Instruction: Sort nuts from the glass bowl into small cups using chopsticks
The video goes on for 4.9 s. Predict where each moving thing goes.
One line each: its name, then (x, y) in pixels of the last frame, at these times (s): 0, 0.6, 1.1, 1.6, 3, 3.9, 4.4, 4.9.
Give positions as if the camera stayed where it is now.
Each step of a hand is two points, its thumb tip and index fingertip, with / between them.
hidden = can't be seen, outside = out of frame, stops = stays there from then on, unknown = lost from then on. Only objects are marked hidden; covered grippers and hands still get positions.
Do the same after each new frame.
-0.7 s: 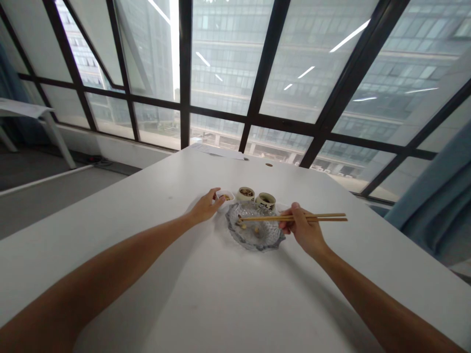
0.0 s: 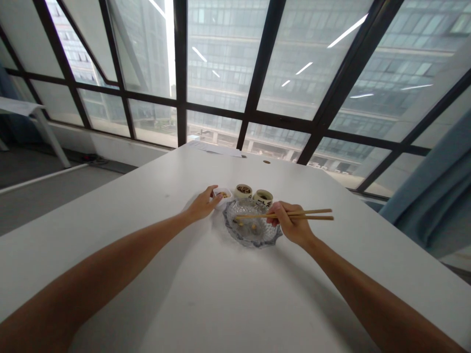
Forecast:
pair of wooden chopsticks: (284, 215) (283, 223) (286, 222) (282, 227) (281, 219) (320, 206) (328, 205) (308, 208)
left hand: (220, 195)/(218, 187) (221, 196)/(218, 188) (221, 196)/(218, 188) (220, 196)/(218, 187) (221, 196)/(218, 187) (243, 191)/(236, 177) (267, 205)/(268, 184) (267, 205)/(267, 184)
right hand: (273, 203)/(268, 217) (269, 211)/(268, 228) (271, 211)/(271, 227) (264, 218)/(267, 234) (267, 209)/(264, 222) (319, 191)/(304, 201) (327, 191)/(309, 200) (298, 198)/(294, 208)

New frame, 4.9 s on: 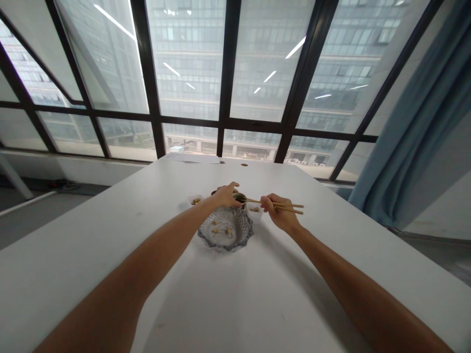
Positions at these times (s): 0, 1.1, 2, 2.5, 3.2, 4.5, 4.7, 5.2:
pair of wooden chopsticks: (272, 204) (255, 218) (257, 214) (258, 216) (254, 219) (298, 189) (296, 190) (305, 186)
left hand: (241, 206)/(240, 186) (196, 206)/(190, 195) (197, 206)/(192, 195) (196, 207)/(192, 195) (197, 207)/(193, 194) (257, 215)/(256, 194) stops
right hand: (262, 196)/(262, 206) (243, 210)/(242, 223) (252, 202)/(247, 215) (250, 204)/(247, 217) (239, 213)/(243, 226) (282, 178)/(281, 194) (284, 179)/(282, 194) (294, 170)/(288, 188)

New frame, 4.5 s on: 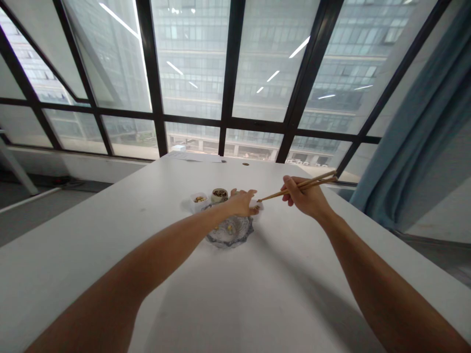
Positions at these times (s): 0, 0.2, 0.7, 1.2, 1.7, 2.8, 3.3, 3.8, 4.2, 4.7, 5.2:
pair of wooden chopsticks: (298, 187) (297, 189) (306, 184) (263, 209) (262, 210) (288, 191) (250, 216) (250, 214) (249, 215) (256, 205) (292, 203)
left hand: (257, 213)/(257, 193) (258, 216)/(259, 192) (257, 216)/(257, 192) (199, 193)/(195, 187) (199, 202)/(192, 192) (199, 202)/(194, 192) (199, 202)/(194, 192) (199, 202)/(194, 192) (199, 202)/(194, 192) (199, 203)/(194, 192) (199, 200)/(193, 188)
right hand: (283, 177)/(282, 192) (285, 177)/(283, 193) (295, 169)/(288, 186) (250, 203)/(253, 216) (252, 199)/(253, 214) (277, 178)/(274, 193) (243, 207)/(244, 220) (243, 207)/(243, 217) (241, 210)/(241, 222) (258, 194)/(251, 206) (287, 191)/(277, 203)

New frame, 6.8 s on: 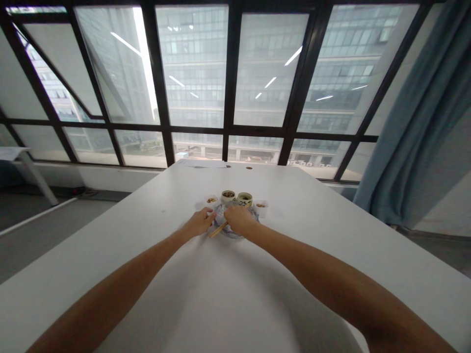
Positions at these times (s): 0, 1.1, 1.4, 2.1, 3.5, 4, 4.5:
pair of wooden chopsticks: (223, 226) (269, 231) (304, 235) (349, 242) stops
scalloped glass bowl: (235, 222) (270, 228) (303, 232) (338, 236) stops
cream ceramic cup with brown nuts: (228, 197) (228, 197) (228, 197) (228, 197) (281, 203) (302, 204) (304, 207)
small clear plastic cup: (211, 201) (211, 201) (211, 201) (211, 201) (268, 202) (291, 204) (290, 205)
small clear plastic cup: (261, 206) (297, 204) (319, 203) hidden hidden hidden hidden
left hand: (215, 213)/(214, 214) (254, 226)/(248, 219) (286, 231)/(275, 221) (310, 228)/(300, 223) (269, 203)/(269, 198) (291, 205)/(290, 198) (232, 222)/(229, 211)
right hand: (225, 221)/(222, 222) (299, 209)/(296, 208) (322, 209)/(319, 208) (288, 185)/(285, 184) (291, 204)/(285, 202) (313, 204)/(307, 203) (249, 222)/(250, 216)

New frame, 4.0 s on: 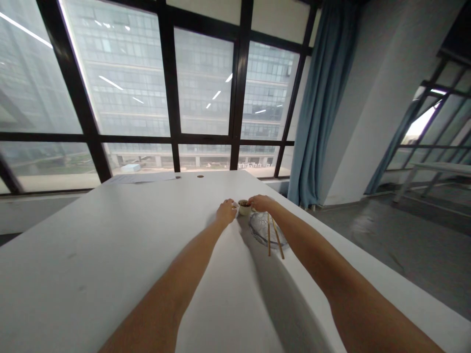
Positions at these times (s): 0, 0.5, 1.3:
left hand: (236, 210)/(234, 203) (174, 244)/(172, 231) (170, 273)/(168, 254)
right hand: (252, 206)/(249, 205) (192, 240)/(195, 232) (182, 268)/(190, 249)

